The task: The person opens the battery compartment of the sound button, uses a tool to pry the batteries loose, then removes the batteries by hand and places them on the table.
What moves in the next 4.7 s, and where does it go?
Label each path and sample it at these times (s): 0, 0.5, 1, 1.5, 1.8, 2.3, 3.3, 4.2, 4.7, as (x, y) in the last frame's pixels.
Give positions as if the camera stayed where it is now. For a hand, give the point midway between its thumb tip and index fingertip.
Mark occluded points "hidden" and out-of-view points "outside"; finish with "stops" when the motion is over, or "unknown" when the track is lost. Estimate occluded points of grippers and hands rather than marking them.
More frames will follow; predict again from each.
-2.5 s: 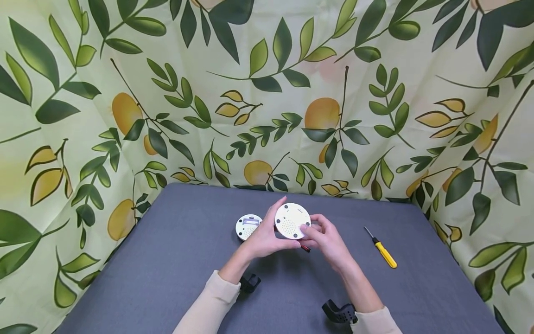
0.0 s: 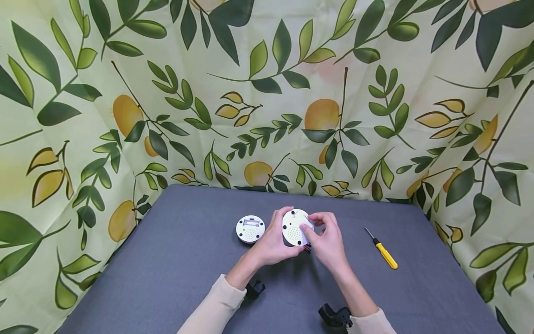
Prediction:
round white sound button: (297, 227) (295, 226) (296, 225) (291, 221) (289, 218) (289, 220) stops
white battery cover: (305, 225) (304, 222) (307, 219) (317, 213) (319, 214) (321, 220) (321, 223) stops
left hand: (301, 229) (299, 227) (297, 227) (294, 223) (292, 221) (292, 222) stops
right hand: (308, 225) (306, 224) (313, 221) (326, 213) (327, 214) (329, 220) (329, 224) (326, 216) (328, 219)

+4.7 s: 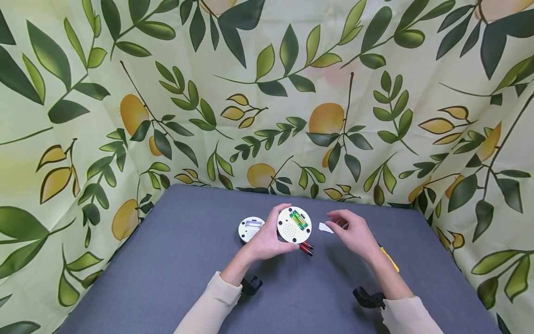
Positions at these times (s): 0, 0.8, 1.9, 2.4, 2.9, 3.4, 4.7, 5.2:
yellow-handled screwdriver: (385, 255) (385, 255) (385, 255) (384, 254) (386, 249) (394, 244) (378, 241) (362, 236)
right hand: (331, 222) (364, 238) (388, 259) (390, 262) (397, 256) (404, 242) (378, 241) (361, 236)

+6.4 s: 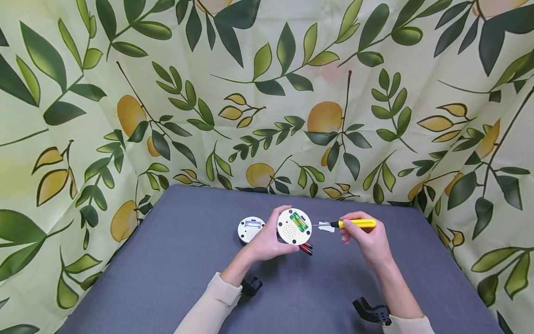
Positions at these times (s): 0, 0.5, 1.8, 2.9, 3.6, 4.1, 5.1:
yellow-handled screwdriver: (345, 224) (341, 227) (340, 232) (341, 230) (335, 222) (331, 218) (328, 216)
green battery: (300, 221) (302, 223) (303, 228) (301, 226) (303, 228) stops
right hand: (347, 223) (343, 227) (342, 233) (343, 233) (337, 224) (332, 218) (329, 214)

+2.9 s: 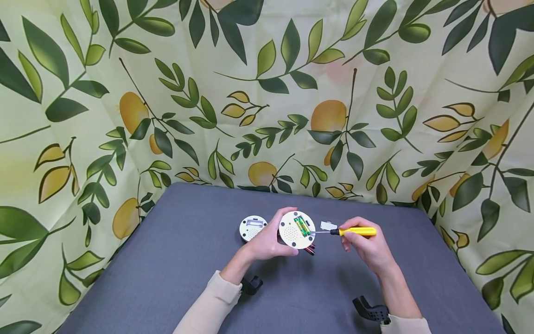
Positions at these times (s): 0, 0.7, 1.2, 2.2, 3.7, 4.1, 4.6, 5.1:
yellow-handled screwdriver: (345, 231) (338, 222) (334, 218) (331, 216) (333, 213) (337, 215) (346, 217) (359, 220)
right hand: (347, 234) (341, 224) (335, 219) (333, 214) (335, 210) (340, 211) (350, 213) (362, 217)

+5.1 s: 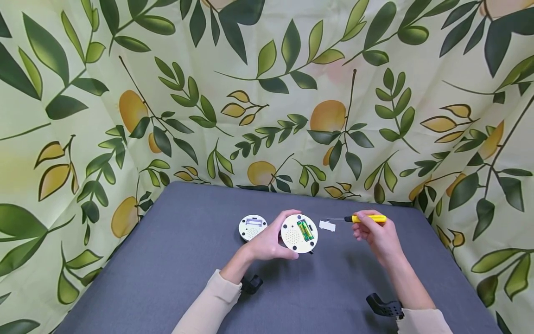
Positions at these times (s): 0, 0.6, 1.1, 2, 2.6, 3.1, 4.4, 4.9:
yellow-handled screwdriver: (358, 219) (367, 225) (381, 236) (397, 248) (396, 258) stops
right hand: (360, 216) (367, 225) (383, 236) (406, 253) (403, 255) (392, 242) (330, 238) (319, 238)

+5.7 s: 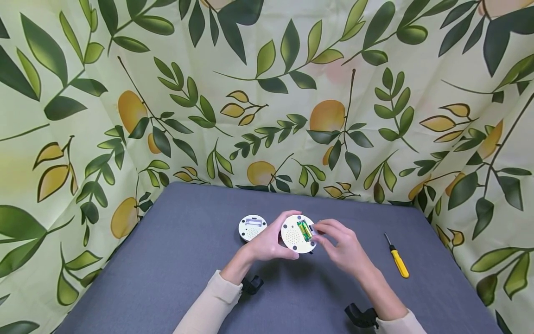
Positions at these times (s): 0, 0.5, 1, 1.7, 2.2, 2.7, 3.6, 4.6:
green battery: (306, 230) (305, 228) (305, 227) (307, 228) (306, 227) (306, 227) (320, 231) (332, 235)
right hand: (315, 237) (314, 238) (314, 237) (314, 237) (314, 236) (314, 235) (329, 233) (340, 236)

